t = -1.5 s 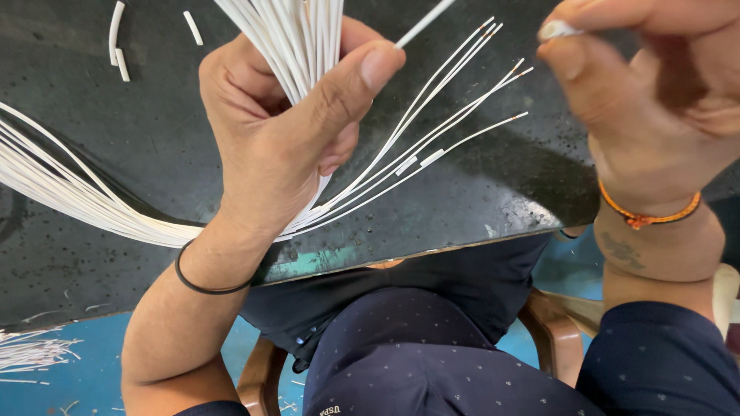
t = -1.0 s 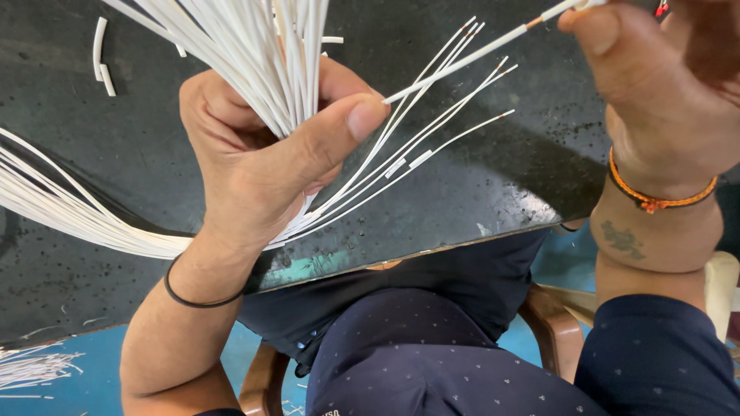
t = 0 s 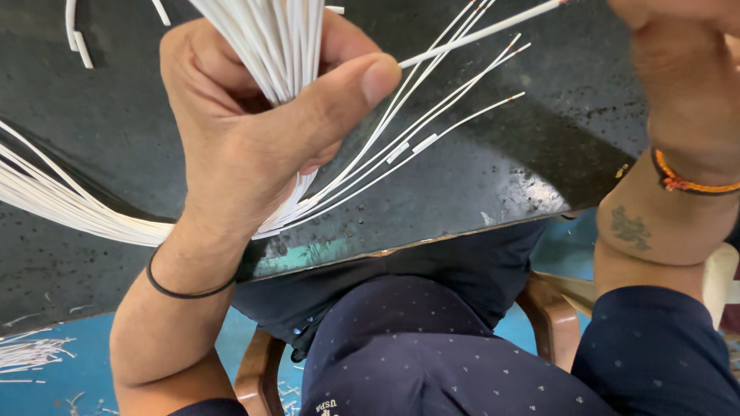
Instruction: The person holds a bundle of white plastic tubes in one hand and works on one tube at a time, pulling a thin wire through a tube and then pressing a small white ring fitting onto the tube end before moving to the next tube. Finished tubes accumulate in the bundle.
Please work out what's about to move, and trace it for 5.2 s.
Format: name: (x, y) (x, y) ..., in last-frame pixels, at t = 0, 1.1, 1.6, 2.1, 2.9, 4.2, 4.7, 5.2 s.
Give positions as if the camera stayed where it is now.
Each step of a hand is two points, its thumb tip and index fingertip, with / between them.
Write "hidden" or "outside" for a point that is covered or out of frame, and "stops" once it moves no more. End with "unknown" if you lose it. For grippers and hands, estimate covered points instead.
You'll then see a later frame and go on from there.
bundle of white wires: (287, 79) (337, 69) (345, 75) (267, 69) (339, 57) (361, 70) (307, 47) (322, 54)
single white wire: (468, 39) (505, 21) (515, 34) (580, 124) hidden hidden hidden hidden
single white wire: hidden hidden hidden hidden hidden (491, 32) (463, 16) outside
small white marker sleeve: hidden (458, 50) (464, 64) hidden hidden hidden hidden hidden
left hand: (372, 69)/(364, 80) (406, 76)/(409, 85) (414, 86)/(414, 95) outside/(314, 51) (386, 45)/(421, 58) (418, 78)/(436, 81) (373, 10)/(380, 58) (386, 27)/(385, 47)
right hand: (615, 54)/(608, 36) (583, 76)/(565, 56) (594, 84)/(574, 64) (665, 96)/(626, 78) (487, 45)/(510, 25) outside/(540, 9) (423, 62)/(425, 42) (386, 68)/(377, 43)

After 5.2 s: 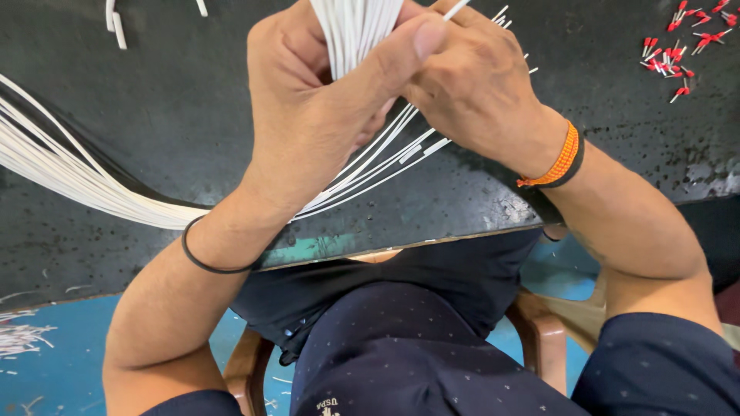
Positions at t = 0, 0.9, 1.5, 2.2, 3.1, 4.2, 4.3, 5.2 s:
bundle of white wires: (356, 52) (332, 58) (332, 61) (340, 80) stops
single white wire: (458, 8) (450, 5) (456, 11) (506, 59) (506, 51) (506, 56) stops
left hand: (418, 32)/(413, 51) (402, 39)/(402, 61) (396, 48)/(399, 61) (412, 88)/(405, 96) stops

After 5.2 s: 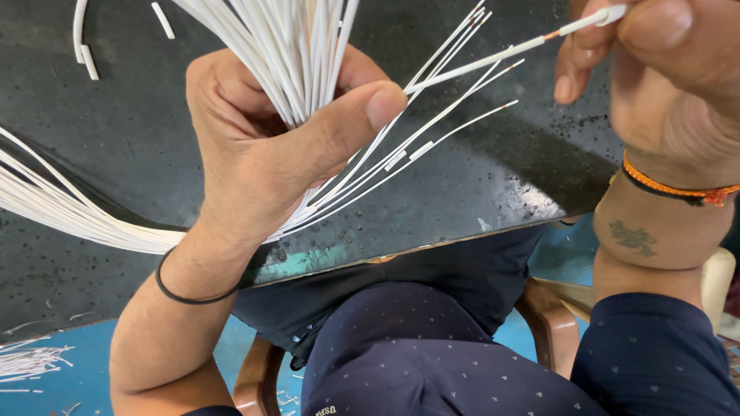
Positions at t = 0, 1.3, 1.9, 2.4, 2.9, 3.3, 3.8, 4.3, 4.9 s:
bundle of white wires: (305, 99) (312, 76) (333, 80) (244, 93) (259, 106) (319, 66) (378, 96) (346, 78) (317, 69)
single white wire: (480, 64) (467, 19) (530, 64) (557, 92) (546, 119) hidden hidden hidden hidden
single white wire: hidden hidden hidden hidden hidden hidden (483, 35) (481, 44) (452, 21)
small white marker sleeve: hidden (432, 40) (447, 95) (428, 146) hidden hidden hidden hidden hidden
left hand: (384, 103)/(373, 109) (384, 68)/(390, 83) (401, 82)/(405, 105) (262, 25)/(287, 75) (238, 55)/(290, 111) (363, 59)/(400, 74) (441, 114)/(448, 121) (411, 79)/(420, 91) (396, 58)/(398, 66)

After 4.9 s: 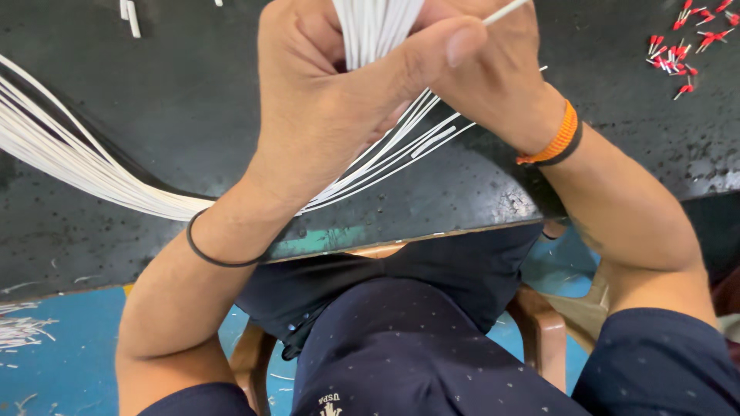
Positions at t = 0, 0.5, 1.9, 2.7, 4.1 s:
bundle of white wires: (372, 44) (365, 45) (350, 52) (346, 70) (342, 62)
single white wire: (506, 10) (499, 11) (487, 17) (534, 58) (521, 43)
small white marker sleeve: hidden hidden (546, 48) hidden (576, 36)
left hand: (450, 40)/(447, 49) (444, 40)/(441, 55) (431, 45)/(427, 57) (429, 84)/(411, 95) (433, 67)/(415, 76)
right hand: (411, 47)/(405, 39) (425, 33)/(423, 28) (558, 63)/(556, 56) (598, 57)/(604, 40) (577, 78)/(588, 47)

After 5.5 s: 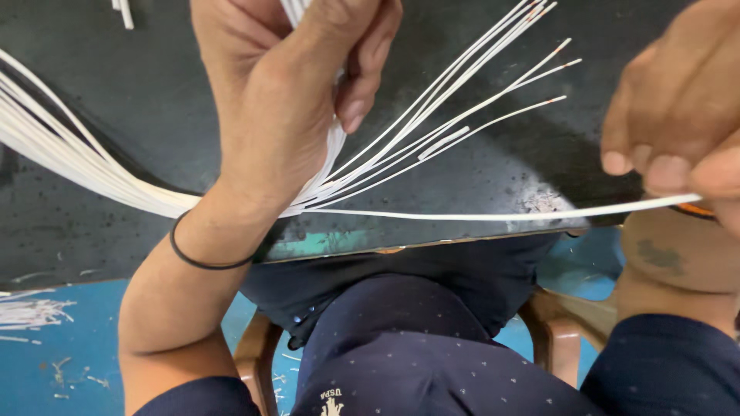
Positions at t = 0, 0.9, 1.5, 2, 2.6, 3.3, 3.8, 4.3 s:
bundle of white wires: (314, 46) (404, 45) (430, 71) (395, 58) (373, 26) (345, 34) (326, 44) (310, 48)
single white wire: hidden hidden (535, 28) (550, 34) hidden hidden outside (514, 2)
small white marker sleeve: hidden hidden hidden hidden hidden hidden (555, 87) (606, 80)
left hand: outside/(370, 51) (459, 42)/(487, 56) (496, 85)/(505, 93) (469, 65)/(473, 71) (459, 1)/(452, 34) (437, 8)/(446, 29) (420, 16)/(421, 28) (418, 18)/(411, 45)
right hand: (586, 123)/(621, 52) (554, 66)/(580, 13) (564, 70)/(582, 27) (569, 76)/(584, 39) (425, 41)/(437, 18) (495, 41)/(494, 10) (535, 105)/(562, 58) (572, 81)/(593, 48)

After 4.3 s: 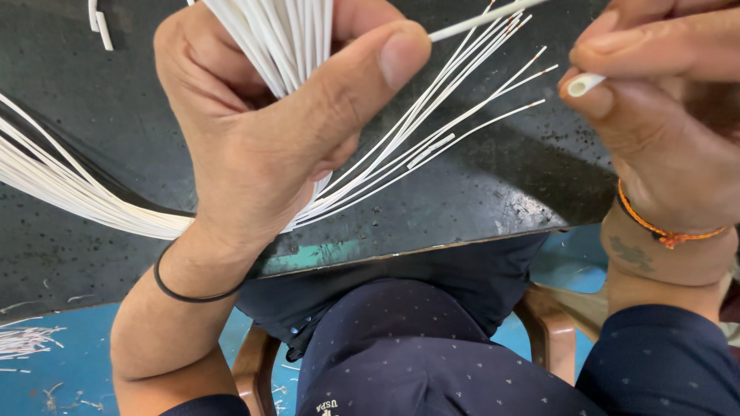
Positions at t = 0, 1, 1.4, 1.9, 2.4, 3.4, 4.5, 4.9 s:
bundle of white wires: (294, 67) (311, 37) (319, 60) (316, 66) (321, 75) (332, 76) (367, 77) (302, 38)
single white wire: (491, 16) (452, 45) (474, 63) (485, 68) (490, 80) (505, 75) (544, 89) (577, 183)
small white marker sleeve: (585, 83) (620, 13) outside (614, 20) (630, 36) (611, 59) (486, 95) hidden
left hand: (399, 34)/(393, 59) (381, 67)/(385, 69) (389, 84)/(392, 81) (395, 90)/(393, 83) (400, 97)/(398, 87) (412, 94)/(409, 87) (434, 93)/(439, 98) outside/(397, 56)
right hand: (553, 85)/(571, 53) (466, 73)/(491, 49) (637, 0)/outside outside/(616, 30) (724, 14)/(637, 40) (652, 60)/(646, 36) (542, 95)/(554, 64) (678, 161)/(649, 141)

